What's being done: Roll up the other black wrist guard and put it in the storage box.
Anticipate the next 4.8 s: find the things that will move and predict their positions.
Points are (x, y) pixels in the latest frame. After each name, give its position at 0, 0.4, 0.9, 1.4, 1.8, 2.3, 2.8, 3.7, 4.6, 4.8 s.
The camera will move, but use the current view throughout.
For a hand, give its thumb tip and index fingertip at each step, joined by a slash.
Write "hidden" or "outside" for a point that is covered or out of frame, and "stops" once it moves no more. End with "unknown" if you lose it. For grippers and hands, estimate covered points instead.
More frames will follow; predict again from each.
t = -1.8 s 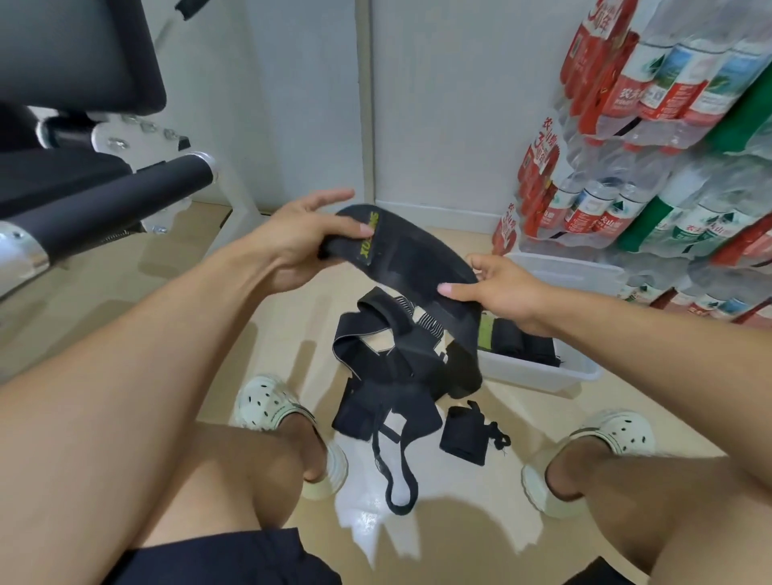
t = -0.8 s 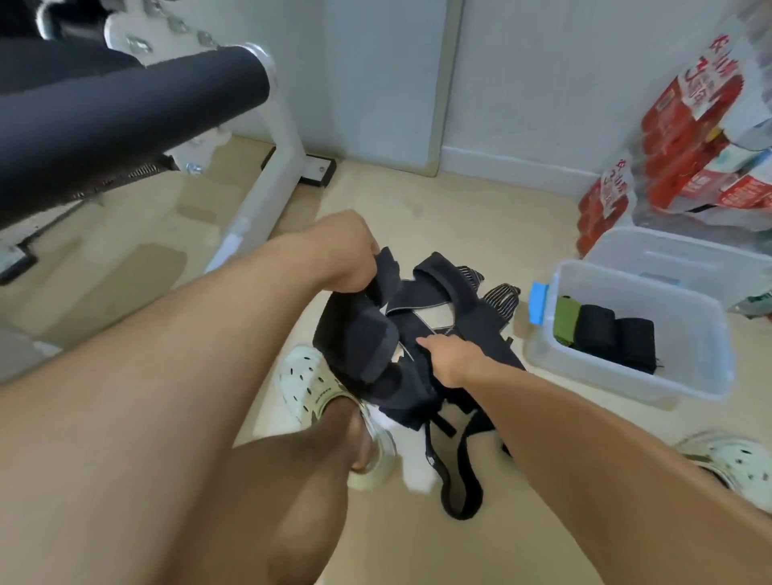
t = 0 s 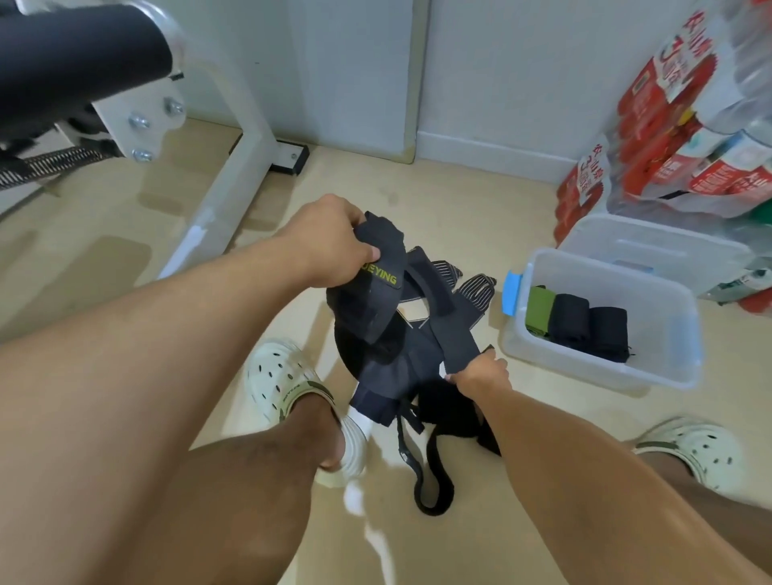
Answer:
black wrist guard with yellow logo: (365, 302) (371, 289) (403, 293) (425, 346) (426, 339) (398, 334) (472, 336) (507, 332) (518, 318) (574, 248)
second black wrist guard with yellow logo: (449, 323) (435, 299) (540, 274) (530, 464) (514, 450) (564, 318) (613, 326) (683, 298) (655, 407) (675, 387)
left hand: (378, 249)/(368, 247) (381, 209)/(375, 203) (399, 145)/(411, 140) (455, 283)/(449, 283) (442, 279)/(439, 278) (419, 238)/(416, 230) (516, 205)/(534, 182) (540, 232)/(576, 182) (575, 169)/(544, 149) (550, 285)/(549, 254)
right hand: (449, 375)/(490, 357) (436, 288)/(453, 284) (577, 226)/(538, 191) (543, 391)/(522, 368) (465, 410)/(488, 383) (558, 341)/(527, 288) (653, 171)/(584, 204) (710, 169)/outside (611, 215)/(577, 228) (707, 124)/(662, 143)

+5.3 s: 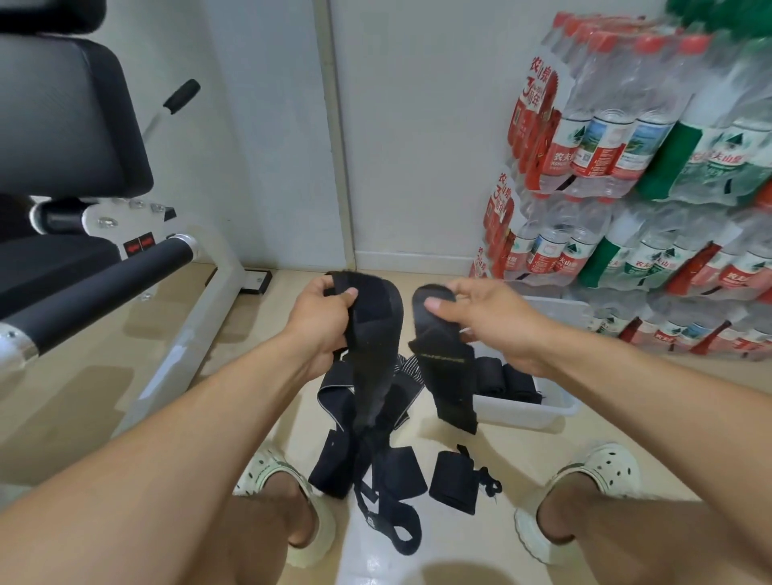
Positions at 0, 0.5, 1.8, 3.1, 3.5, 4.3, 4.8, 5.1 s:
black wrist guard with yellow logo: (374, 338) (389, 293) (407, 292) (423, 327) (423, 296) (429, 360) (417, 363) (429, 357)
second black wrist guard with yellow logo: (444, 359) (406, 377) (406, 388) (388, 426) (393, 402) (386, 423) (376, 430) (382, 430)
left hand: (351, 290)/(356, 283) (386, 292)/(353, 255) (404, 312)/(353, 237) (420, 298)/(420, 259) (425, 289)/(433, 275) (426, 272)/(445, 278) (419, 275)/(427, 285) (427, 266)/(450, 277)
right hand: (429, 302)/(426, 307) (410, 312)/(403, 318) (411, 306)/(412, 307) (434, 303)/(418, 305) (439, 276)/(430, 261) (435, 298)/(432, 268) (421, 312)/(420, 278) (427, 297)/(425, 280)

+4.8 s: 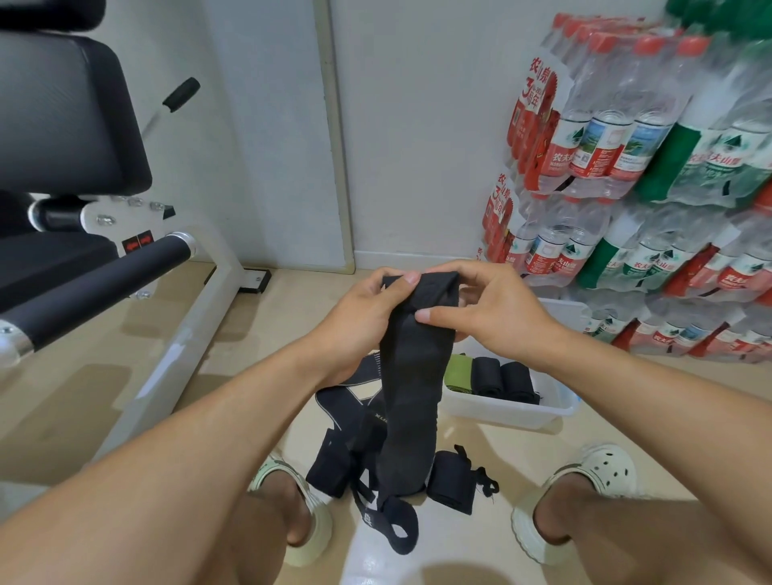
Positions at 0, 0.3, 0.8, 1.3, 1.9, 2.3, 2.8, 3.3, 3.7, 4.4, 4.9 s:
black wrist guard with yellow logo: (414, 362) (426, 356) (414, 362) (416, 358) (416, 360) (422, 355) (422, 352) (414, 346) (415, 347) (415, 331) (410, 336)
second black wrist guard with yellow logo: (372, 428) (377, 429) (368, 428) (370, 424) (375, 426) (378, 428) (381, 433) (380, 436) (380, 439) (372, 453) (393, 476)
left hand: (416, 274)/(424, 285) (424, 265)/(447, 277) (416, 287)/(415, 274) (421, 296)/(414, 270) (412, 281)/(420, 277) (416, 301)/(421, 274) (417, 263)/(438, 273) (414, 300)/(416, 266) (413, 317)/(419, 271) (420, 333)/(425, 307) (416, 275)/(431, 291)
right hand: (418, 312)/(417, 277) (424, 297)/(422, 279) (418, 303)/(412, 271) (431, 294)/(424, 272) (428, 300)/(423, 264) (432, 297)/(429, 271) (429, 290)/(437, 268) (434, 288)/(419, 267) (424, 299)/(422, 280) (430, 285)/(433, 259) (424, 306)/(429, 278)

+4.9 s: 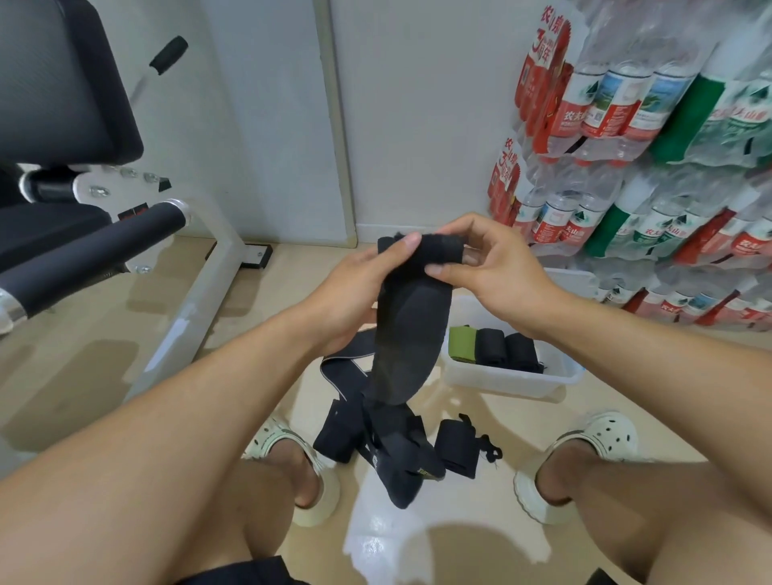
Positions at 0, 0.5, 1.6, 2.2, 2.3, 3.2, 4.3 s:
black wrist guard with yellow logo: (414, 302) (366, 311) (350, 279) (369, 303) (376, 297) (387, 296) (414, 280)
second black wrist guard with yellow logo: (404, 444) (404, 444) (412, 371) (412, 328) (419, 328) (408, 359) (408, 363)
left hand: (419, 238)/(435, 256) (391, 289)/(378, 282) (354, 275)/(340, 253) (357, 307)/(373, 284) (369, 306)/(376, 278) (387, 307)/(387, 275) (418, 263)/(410, 263)
right hand: (428, 271)/(433, 242) (392, 321)/(392, 295) (422, 308)/(425, 307) (418, 274)/(429, 281) (429, 271)/(419, 275) (425, 289)/(415, 302) (418, 278)/(409, 245)

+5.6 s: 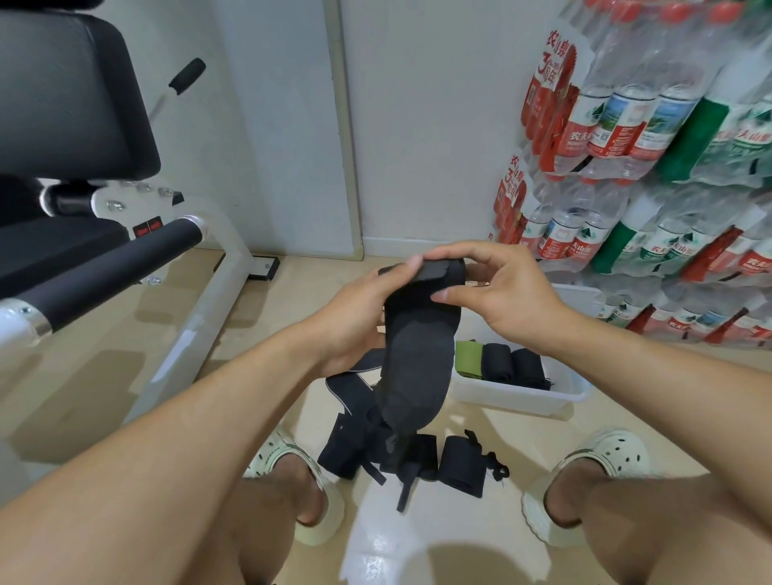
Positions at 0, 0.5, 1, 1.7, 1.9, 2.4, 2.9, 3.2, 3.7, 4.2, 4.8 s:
black wrist guard with yellow logo: (422, 308) (410, 309) (413, 305) (397, 285) (394, 281) (397, 282) (412, 296) (414, 298) (411, 280) (408, 284) (405, 289)
second black wrist guard with yellow logo: (410, 392) (395, 390) (407, 401) (412, 400) (409, 397) (403, 388) (398, 390) (403, 401) (407, 396) (401, 406) (399, 405)
left hand: (422, 252)/(444, 272) (419, 287)/(415, 267) (422, 304)/(393, 238) (398, 248)/(403, 263) (388, 241)/(394, 258) (392, 243)/(391, 257) (416, 269)/(401, 254) (411, 261)/(431, 280) (414, 272)/(407, 254) (406, 263)/(397, 250) (414, 278)/(420, 273)
right hand: (434, 297)/(428, 256) (443, 258)/(417, 265) (434, 288)/(427, 257) (418, 289)/(443, 270) (407, 300)/(422, 297) (411, 296)/(432, 298) (418, 299)/(413, 265) (422, 305)/(409, 260) (422, 244)/(450, 223) (420, 277)/(414, 262) (418, 292)/(418, 250)

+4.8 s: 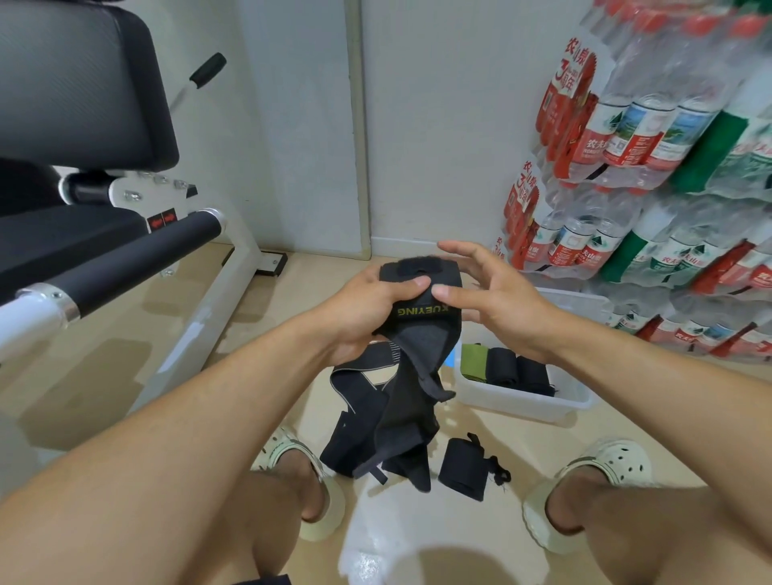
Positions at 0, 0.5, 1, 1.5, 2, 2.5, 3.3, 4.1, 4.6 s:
black wrist guard with yellow logo: (420, 289) (427, 284) (426, 288) (436, 282) (431, 284) (434, 299) (392, 273) (432, 270) (418, 276)
second black wrist guard with yellow logo: (410, 404) (417, 382) (410, 361) (418, 352) (418, 347) (427, 360) (394, 321) (427, 293) (418, 283)
black lifting strap with loop: (409, 467) (413, 460) (418, 427) (431, 418) (442, 407) (452, 417) (463, 436) stops
left hand: (429, 279)/(435, 274) (432, 305)/(425, 270) (421, 278)/(413, 258) (430, 310)/(419, 256) (431, 279)/(427, 273) (422, 287)/(454, 279) (408, 270)/(384, 254) (429, 260)/(438, 272) (414, 289)/(399, 261)
right hand: (433, 293)/(433, 251) (438, 291)/(430, 268) (436, 313)/(432, 259) (436, 309)/(440, 260) (438, 317)/(436, 253) (423, 304)/(442, 236) (436, 300)/(431, 285) (440, 288)/(444, 252) (444, 290)/(440, 245)

